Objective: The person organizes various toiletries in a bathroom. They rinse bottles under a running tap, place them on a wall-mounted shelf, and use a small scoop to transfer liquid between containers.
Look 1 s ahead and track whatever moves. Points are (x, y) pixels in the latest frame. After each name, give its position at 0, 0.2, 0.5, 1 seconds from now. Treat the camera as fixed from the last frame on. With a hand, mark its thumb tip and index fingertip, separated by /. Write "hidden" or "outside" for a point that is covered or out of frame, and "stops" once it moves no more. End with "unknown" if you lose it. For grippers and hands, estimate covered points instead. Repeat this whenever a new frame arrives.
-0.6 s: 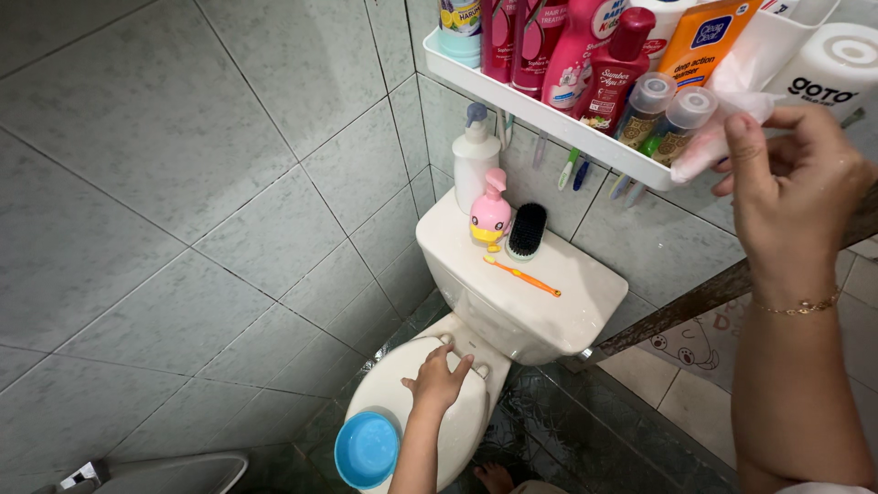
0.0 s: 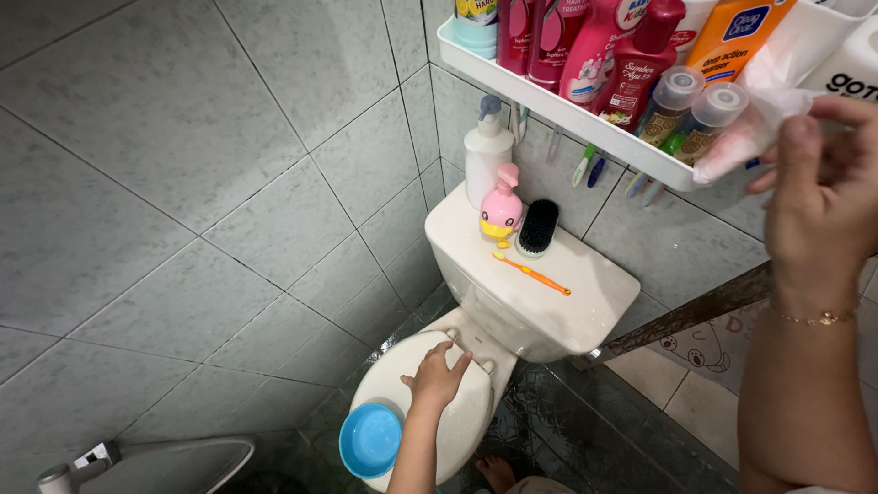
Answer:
orange toothbrush: (532, 273) (532, 273) (521, 267) (579, 263)
left hand: (470, 355)/(449, 344) (467, 355)/(446, 345) (456, 370)/(438, 361) (428, 378)/(412, 371)
right hand: (800, 144)/(809, 126) (712, 240)/(720, 231) (530, 281)/(532, 268) (589, 279)/(596, 267)

